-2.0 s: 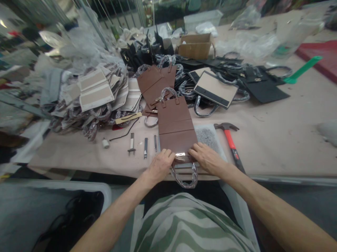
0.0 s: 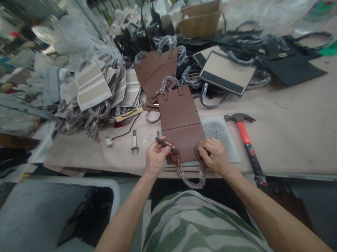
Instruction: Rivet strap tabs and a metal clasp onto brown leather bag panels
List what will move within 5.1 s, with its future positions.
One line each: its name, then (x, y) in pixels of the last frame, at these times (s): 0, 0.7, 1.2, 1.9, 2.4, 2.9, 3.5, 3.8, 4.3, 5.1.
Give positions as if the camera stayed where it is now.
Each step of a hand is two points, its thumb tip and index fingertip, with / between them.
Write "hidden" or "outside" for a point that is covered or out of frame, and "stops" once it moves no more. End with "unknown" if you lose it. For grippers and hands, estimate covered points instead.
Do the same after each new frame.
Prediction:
claw hammer with red and black handle: (247, 143) (247, 143) (247, 143) (247, 141) (265, 150) (224, 172) (246, 142) stops
flat dark metal punch: (164, 143) (175, 150) (177, 152) (181, 151) (183, 149) (183, 151) (183, 152) (182, 153) (178, 152) (181, 152)
left hand: (170, 146)/(165, 140) (179, 151)/(175, 148) (180, 153)/(181, 151) (183, 154)/(185, 151) (184, 154)/(187, 151) (183, 154)/(187, 151) (185, 156)/(187, 152) (185, 155)/(187, 152) (182, 154)/(184, 152) (185, 153)/(186, 151)
right hand: (199, 147)/(200, 152) (200, 147)/(200, 152) (199, 148)/(200, 152) (247, 147)/(248, 146) (242, 156)/(247, 164) (229, 181)/(240, 188) (241, 143)/(242, 143) (202, 145)/(199, 141) (197, 149)/(198, 142) (197, 149)/(198, 142)

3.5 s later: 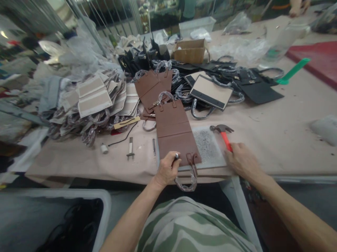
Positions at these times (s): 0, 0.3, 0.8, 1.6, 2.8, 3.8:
right hand: (225, 149)/(226, 149) (193, 150)/(190, 147) (189, 154)/(190, 148) (189, 154)/(190, 147) (190, 154)/(190, 147) (228, 149)/(229, 152)

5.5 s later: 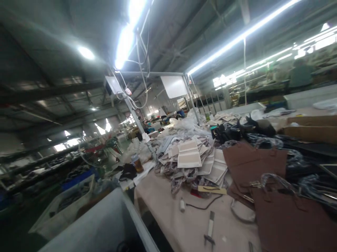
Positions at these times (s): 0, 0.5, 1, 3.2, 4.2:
flat dark metal punch: hidden (234, 236) outside outside outside
thin round metal punch: (251, 247) (251, 247) (251, 247) outside outside

